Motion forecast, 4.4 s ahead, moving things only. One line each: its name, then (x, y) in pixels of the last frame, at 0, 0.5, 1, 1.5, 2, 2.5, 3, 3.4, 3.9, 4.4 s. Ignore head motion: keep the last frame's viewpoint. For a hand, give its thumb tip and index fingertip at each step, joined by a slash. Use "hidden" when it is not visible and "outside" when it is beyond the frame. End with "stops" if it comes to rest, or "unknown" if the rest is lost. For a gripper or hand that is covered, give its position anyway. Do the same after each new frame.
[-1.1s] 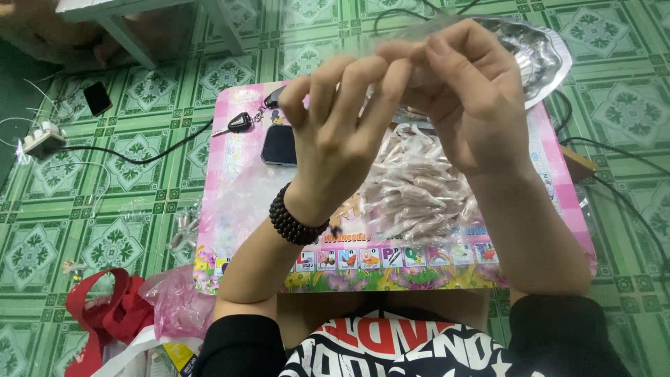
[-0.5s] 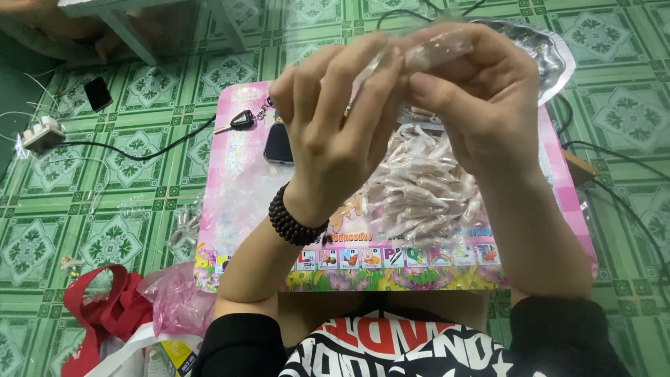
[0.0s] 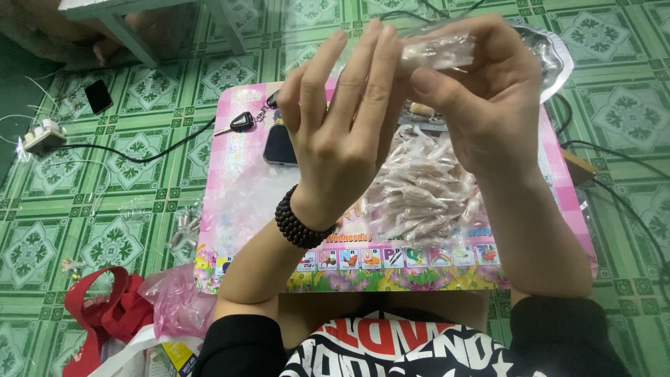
candy in clear plastic wrapper: (421, 53) (419, 59) (412, 90) (432, 102) (415, 123) (423, 101) (403, 123) (417, 98) (406, 103) (420, 85)
left hand: (408, 68)/(396, 37) (400, 70)/(404, 31) (391, 98)/(407, 74) (429, 110)/(413, 101) (412, 140)/(435, 111) (422, 115)/(409, 112) (374, 90)/(423, 127) (426, 107)/(404, 94) (377, 95)/(402, 81) (395, 93)/(401, 70)
right hand: (423, 85)/(441, 44) (436, 66)/(433, 33) (427, 81)/(420, 61) (450, 77)/(450, 112) (431, 101)/(433, 113) (435, 79)/(454, 115) (414, 101)/(410, 110) (445, 59)/(439, 114) (431, 72)/(427, 98) (447, 51)/(434, 104)

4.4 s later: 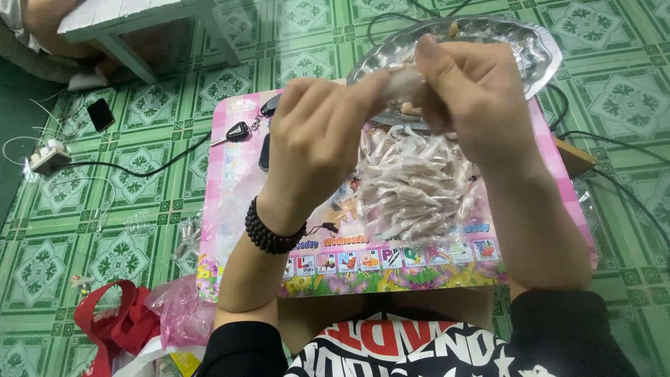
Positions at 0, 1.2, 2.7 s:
candy in clear plastic wrapper: (402, 85) (410, 110) (397, 117)
left hand: (378, 94)/(382, 71) (406, 131)/(406, 96) (381, 140)/(379, 80)
right hand: (426, 49)/(418, 102) (431, 63)/(430, 115) (413, 93)/(420, 120)

